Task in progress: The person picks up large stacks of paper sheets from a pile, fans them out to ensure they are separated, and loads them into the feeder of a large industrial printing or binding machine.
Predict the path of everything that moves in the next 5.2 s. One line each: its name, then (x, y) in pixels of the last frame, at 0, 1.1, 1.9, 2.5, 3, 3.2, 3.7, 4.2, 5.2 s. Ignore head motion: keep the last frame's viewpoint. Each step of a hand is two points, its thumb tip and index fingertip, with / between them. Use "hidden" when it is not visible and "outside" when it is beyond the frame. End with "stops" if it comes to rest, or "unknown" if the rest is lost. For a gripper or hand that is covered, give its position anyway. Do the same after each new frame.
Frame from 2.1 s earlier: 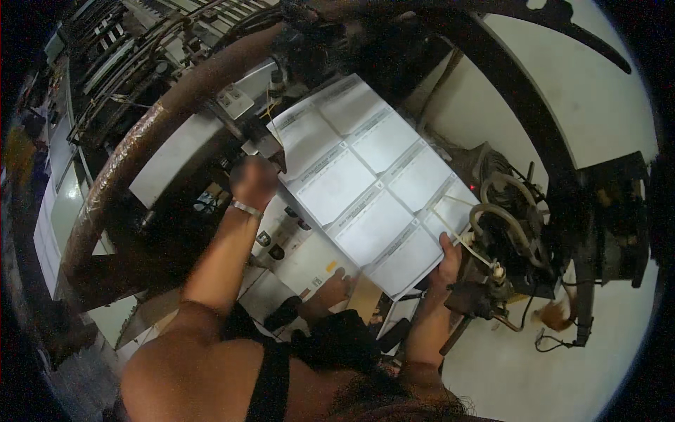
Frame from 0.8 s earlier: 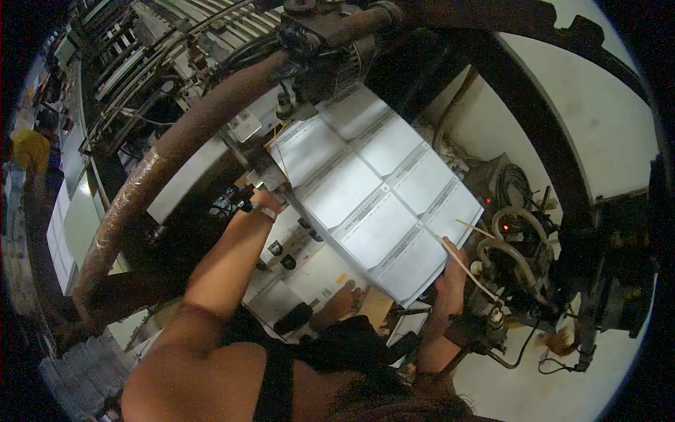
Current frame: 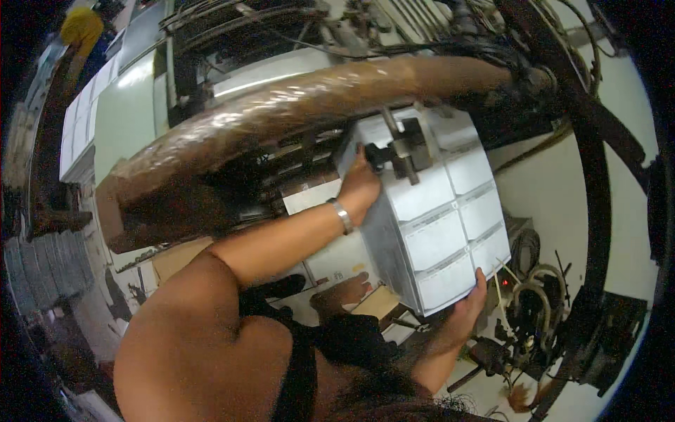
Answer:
stack of printed white sheets: (445, 192) (450, 204) stops
flat wooden block: (377, 304) (377, 304) (377, 304) (380, 310) (445, 323) (474, 287) (478, 280) (393, 318) hidden
left hand: (378, 167)/(364, 159) (385, 175)/(388, 153) (355, 142)/(350, 139) (404, 135)/(406, 136) (420, 141)/(424, 139) (384, 137)/(402, 130) (379, 118)/(385, 116) (390, 131)/(391, 138) (132, 387)/(181, 399)
right hand: (480, 270)/(472, 260) (475, 267)/(470, 263) (460, 306)/(473, 310) (359, 317)/(378, 313) (419, 326)/(433, 328) (453, 303)/(465, 304) (454, 290)/(469, 286) (377, 310)/(392, 318) (318, 344)/(354, 327)

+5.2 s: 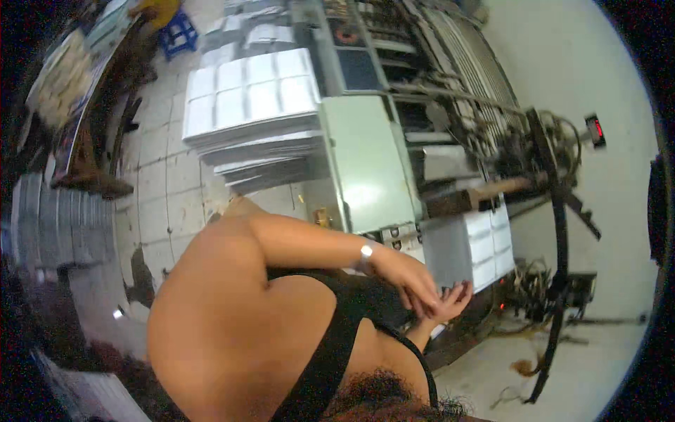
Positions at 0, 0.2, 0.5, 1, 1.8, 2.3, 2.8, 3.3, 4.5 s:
stack of printed white sheets: (249, 91) (249, 91) (249, 91) (249, 91) (248, 91) (253, 85) (217, 50) (203, 105) (348, 166)
left hand: (433, 301)/(435, 311) (329, 165)/(341, 176) (180, 130)/(187, 134) (171, 134)/(192, 140) (206, 119)/(195, 125) (207, 104)/(200, 103) outside (122, 57)/(142, 9) (241, 124)/(250, 117)
right hand: (461, 287)/(469, 282) (418, 221)/(433, 203) (339, 175)/(358, 135) (338, 176)/(359, 135) (334, 177)/(356, 136) (334, 176)/(357, 137) (334, 170)/(359, 136) (256, 65)/outside (461, 178)/(474, 163)

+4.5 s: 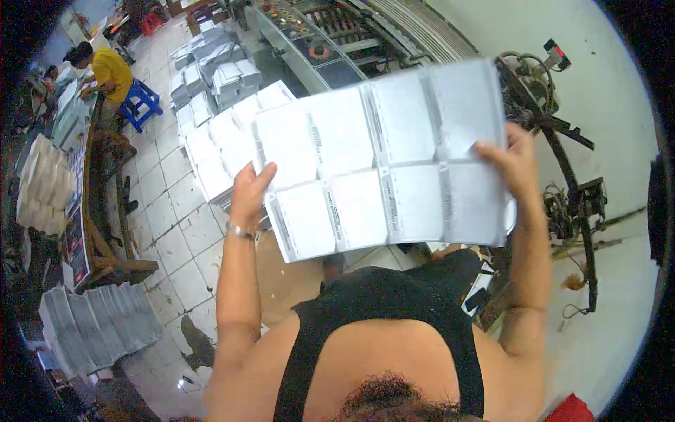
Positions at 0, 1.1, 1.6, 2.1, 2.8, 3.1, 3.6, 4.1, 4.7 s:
stack of printed white sheets: (378, 169) (371, 178) (415, 146) (412, 134) (417, 130) (412, 149) (418, 129) (417, 141) (420, 136)
left hand: (274, 166)/(276, 157) (307, 135)/(302, 145) (292, 132)/(291, 123) (318, 109)/(318, 89) (315, 115)/(316, 101) (322, 118)/(321, 96) (306, 111)/(310, 116) (318, 108)/(316, 89) (329, 86)/(331, 77)
right hand: (479, 148)/(481, 132) (444, 172)/(448, 174) (486, 219)/(500, 204) (496, 199)/(506, 181) (498, 207)/(507, 193) (487, 210)/(495, 193) (497, 202)/(503, 194) (498, 202)/(503, 186) (504, 188)/(509, 176)

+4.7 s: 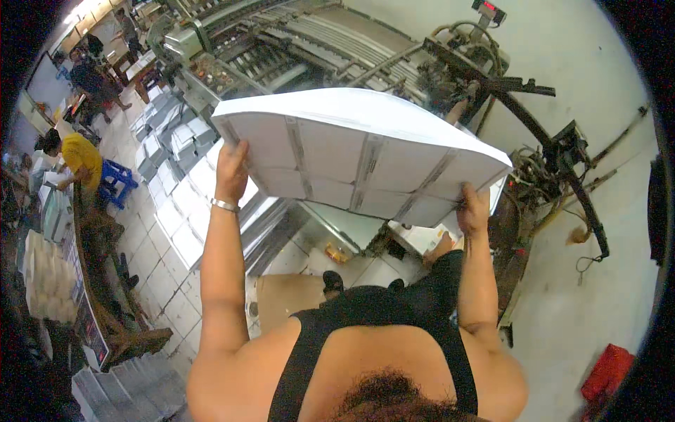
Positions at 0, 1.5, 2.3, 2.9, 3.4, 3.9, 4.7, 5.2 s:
stack of printed white sheets: (361, 158) (366, 156) (364, 162) (364, 168) (364, 167) (366, 170) stops
left hand: (247, 145)/(252, 133) (265, 156)/(261, 136) (275, 156)/(270, 141) (255, 166)/(252, 150) (262, 158)/(261, 148) (263, 168)/(261, 156) (258, 169)/(252, 153) (264, 171)/(262, 160)
right hand: (463, 186)/(467, 169) (450, 195)/(459, 176) (444, 195)/(459, 173) (450, 201)/(460, 188) (444, 197)/(455, 183) (443, 205)/(454, 191) (454, 209)/(470, 192) (447, 207)/(460, 193)

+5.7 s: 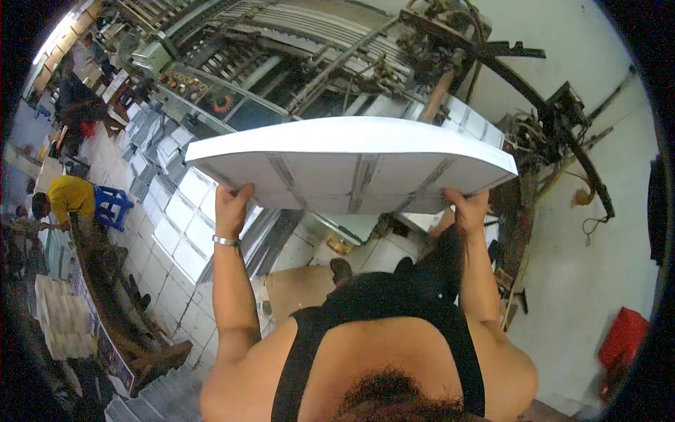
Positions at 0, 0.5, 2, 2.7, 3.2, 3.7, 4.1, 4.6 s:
stack of printed white sheets: (356, 169) (357, 174) (358, 178) (351, 183) (322, 190) (327, 200) stops
left hand: (249, 184)/(249, 179) (242, 182)/(239, 167) (226, 189)/(242, 174) (216, 182)/(237, 174) (227, 128)/(229, 149) (259, 140)/(255, 159) (207, 172)/(240, 195) (230, 205)/(240, 207)
right hand: (446, 192)/(457, 174) (442, 198)/(453, 178) (447, 207)/(464, 184) (439, 219)/(439, 200) (404, 219)/(412, 203) (395, 230)/(399, 218) stops

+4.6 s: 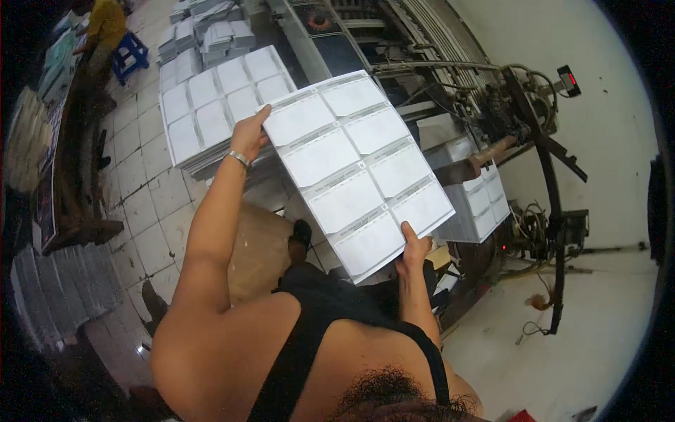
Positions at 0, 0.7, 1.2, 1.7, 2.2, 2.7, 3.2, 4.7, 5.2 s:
stack of printed white sheets: (360, 161) (358, 163) (493, 223) (472, 337) (470, 356) (466, 357) (468, 345) (451, 343) (456, 345)
left hand: (270, 108)/(275, 116) (253, 94)/(268, 93) (372, 67)/(403, 66) (488, 250)/(488, 258) (478, 272)/(476, 278) (471, 276)/(471, 284) (469, 274)/(470, 282) (433, 265)/(441, 251) (449, 264)/(452, 259)
right hand: (406, 224)/(410, 216) (413, 213)/(412, 203) (495, 311)/(501, 297) (452, 413)/(463, 407) (457, 416)/(465, 415) (451, 418)/(458, 419) (445, 418)/(454, 418) (426, 401)/(427, 399) (436, 398)/(435, 394)

